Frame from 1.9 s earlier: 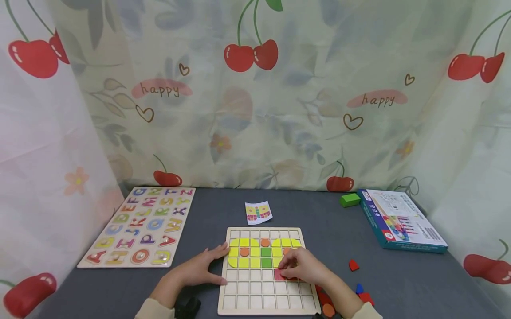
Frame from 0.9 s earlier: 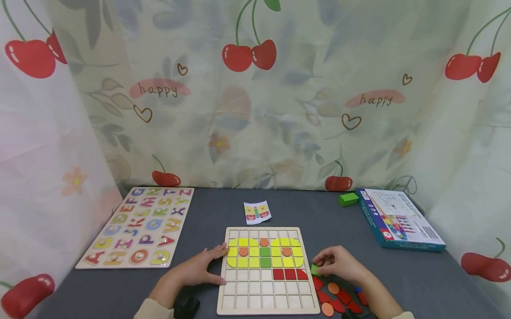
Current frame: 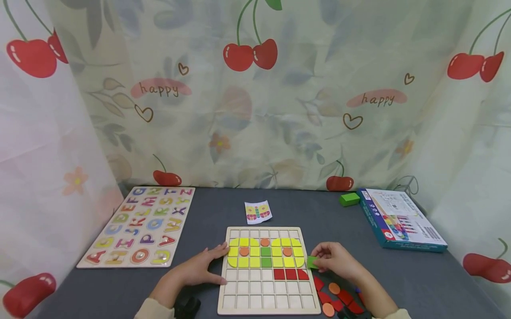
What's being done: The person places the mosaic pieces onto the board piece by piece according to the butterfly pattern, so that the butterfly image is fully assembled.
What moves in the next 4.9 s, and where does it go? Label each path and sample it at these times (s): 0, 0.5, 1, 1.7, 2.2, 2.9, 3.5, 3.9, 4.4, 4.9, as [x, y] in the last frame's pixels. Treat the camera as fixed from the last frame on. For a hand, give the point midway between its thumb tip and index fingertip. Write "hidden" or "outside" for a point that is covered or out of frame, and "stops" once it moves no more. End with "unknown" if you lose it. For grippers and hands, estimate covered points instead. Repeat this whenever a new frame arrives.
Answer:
green square tile: [313, 262] [283, 265] [267, 274] stops
red square tile: [345, 297] [345, 297] [345, 297] [345, 297] [345, 297] [344, 296] [343, 292] [323, 277] [286, 267] [264, 265]
right hand: [308, 255] [283, 257] [268, 266] [292, 263] [321, 277] [338, 290] [338, 286] [319, 267] [285, 258] [263, 257]

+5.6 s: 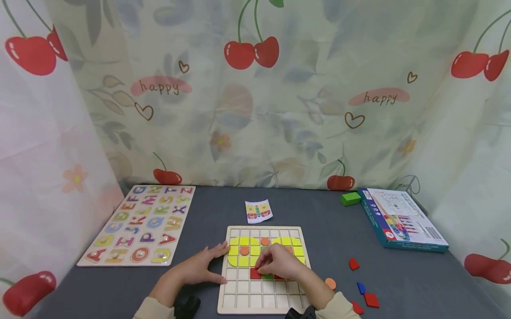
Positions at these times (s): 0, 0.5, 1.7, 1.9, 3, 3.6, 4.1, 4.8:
red square tile: [371, 300] [371, 300] [371, 300] [371, 300] [347, 278] [289, 262] [259, 265] [244, 273]
right hand: [256, 266] [277, 259] [354, 281] [363, 289] [343, 269] [289, 255] [261, 258] [243, 264]

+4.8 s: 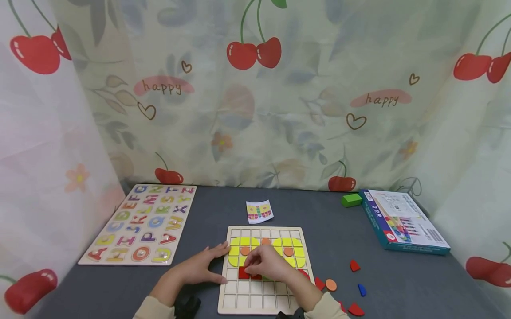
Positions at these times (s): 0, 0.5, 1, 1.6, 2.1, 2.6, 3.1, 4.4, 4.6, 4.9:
red quarter-circle tile: [355, 266] [355, 266] [355, 266] [355, 266] [355, 266] [355, 263] [349, 262] [268, 257] [263, 257] [256, 256]
right hand: [244, 265] [250, 263] [281, 254] [322, 246] [345, 254] [347, 259] [342, 259] [267, 249] [260, 248] [255, 249]

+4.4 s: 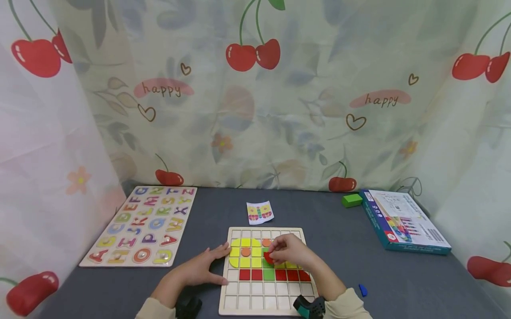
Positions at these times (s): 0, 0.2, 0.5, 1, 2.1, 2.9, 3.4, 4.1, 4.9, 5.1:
red quarter-circle tile: [269, 258] [263, 258] [257, 257] [245, 267] [233, 275] stops
red quarter-circle tile: [340, 308] [340, 308] [340, 308] [340, 308] [340, 308] [340, 308] [340, 308] [337, 300] [265, 285] [249, 286]
right hand: [268, 250] [260, 249] [256, 250] [245, 257] [247, 267] [308, 275] [337, 298] [332, 290] [266, 277] [250, 276]

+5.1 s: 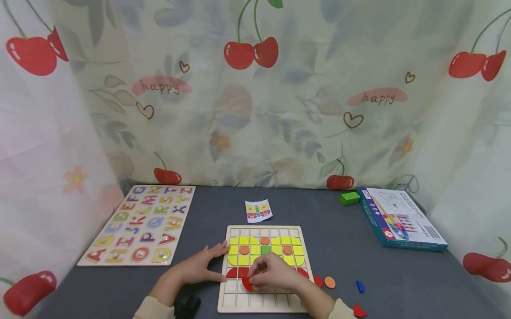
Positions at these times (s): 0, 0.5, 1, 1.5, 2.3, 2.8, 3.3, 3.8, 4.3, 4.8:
red quarter-circle tile: [248, 284] [233, 286] stops
orange round tile: [330, 282] [330, 282] [330, 282] [330, 282] [330, 282] [330, 282] [331, 282] [328, 279] [295, 268] [252, 275]
right hand: [249, 274] [234, 276] [231, 278] [229, 282] [256, 274] [302, 267] [326, 276] [322, 271] [290, 261] [253, 267]

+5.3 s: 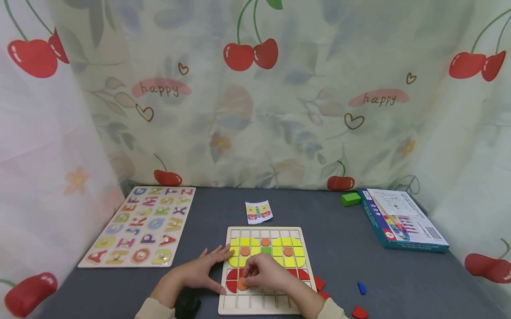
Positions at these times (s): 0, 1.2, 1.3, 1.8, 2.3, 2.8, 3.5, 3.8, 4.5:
red quarter-circle tile: [360, 313] [360, 313] [360, 313] [360, 313] [360, 313] [359, 313] [348, 302] [325, 289] [274, 277]
right hand: [242, 276] [270, 276] [279, 274] [312, 278] [342, 293] [352, 305] [341, 291] [319, 278] [270, 270]

